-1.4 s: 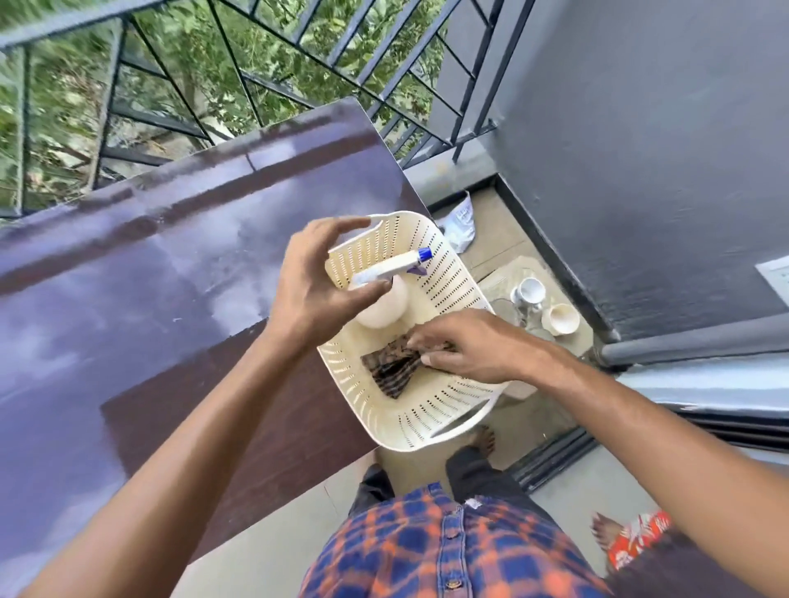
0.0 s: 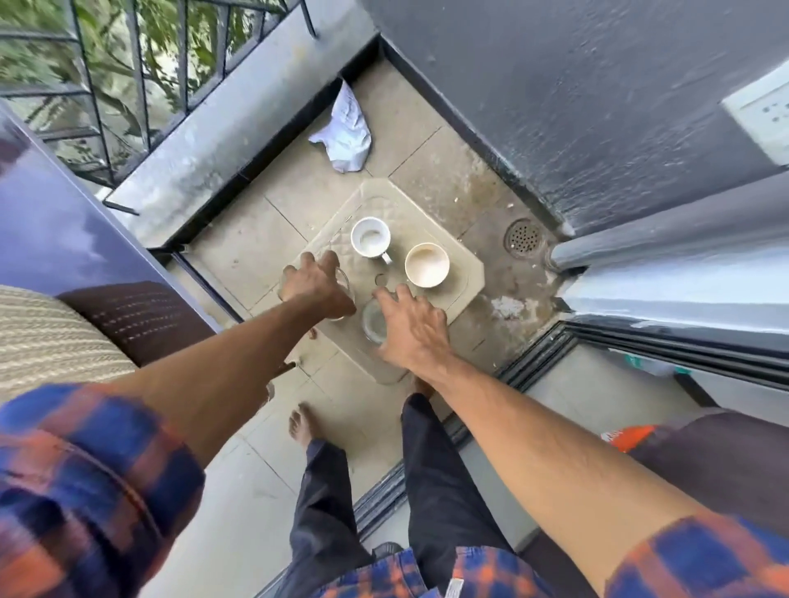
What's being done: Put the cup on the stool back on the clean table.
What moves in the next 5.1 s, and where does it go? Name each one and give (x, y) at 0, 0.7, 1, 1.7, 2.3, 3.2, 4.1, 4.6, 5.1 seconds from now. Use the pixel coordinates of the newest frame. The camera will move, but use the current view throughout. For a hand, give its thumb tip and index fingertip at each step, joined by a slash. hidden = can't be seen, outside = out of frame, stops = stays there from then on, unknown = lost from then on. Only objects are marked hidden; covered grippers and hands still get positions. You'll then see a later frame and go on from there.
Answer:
clear smooth glass: (338, 296) outside hidden outside outside outside stops
clear textured glass: (377, 321) outside hidden outside outside hidden hidden hidden hidden
small white handled cup: (371, 238) (371, 238) (371, 238) hidden hidden hidden (365, 245) (377, 250) (353, 159)
cream cup: (427, 265) (427, 265) (427, 265) hidden hidden hidden (426, 266) (422, 266) (425, 205)
left hand: (348, 308)/(335, 268) outside unknown
right hand: (379, 350)/(380, 291) outside unknown

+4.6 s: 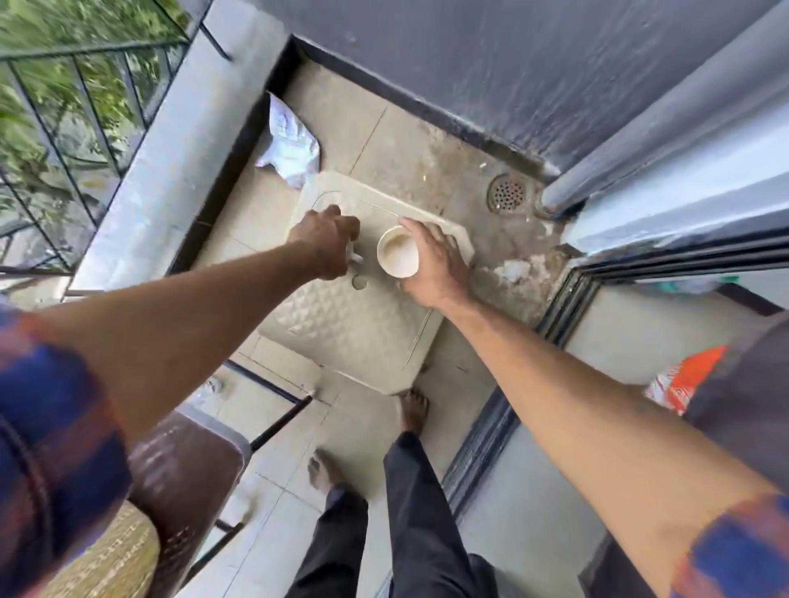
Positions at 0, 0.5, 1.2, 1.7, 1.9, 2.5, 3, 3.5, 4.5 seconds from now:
small white handled cup: (345, 250) (245, 142) hidden outside outside outside outside hidden hidden
cream cup: (399, 253) (360, 175) hidden outside outside outside outside outside hidden
cream plastic basket with spray bottle and cloth: (111, 561) (111, 561) (111, 561) (111, 561) (111, 561) (111, 561) (111, 561) (5, 529) (350, 274)
left hand: (351, 265)/(353, 239) (268, 193)/(266, 127) unknown
right hand: (400, 286)/(404, 224) (334, 227)/(363, 151) unknown

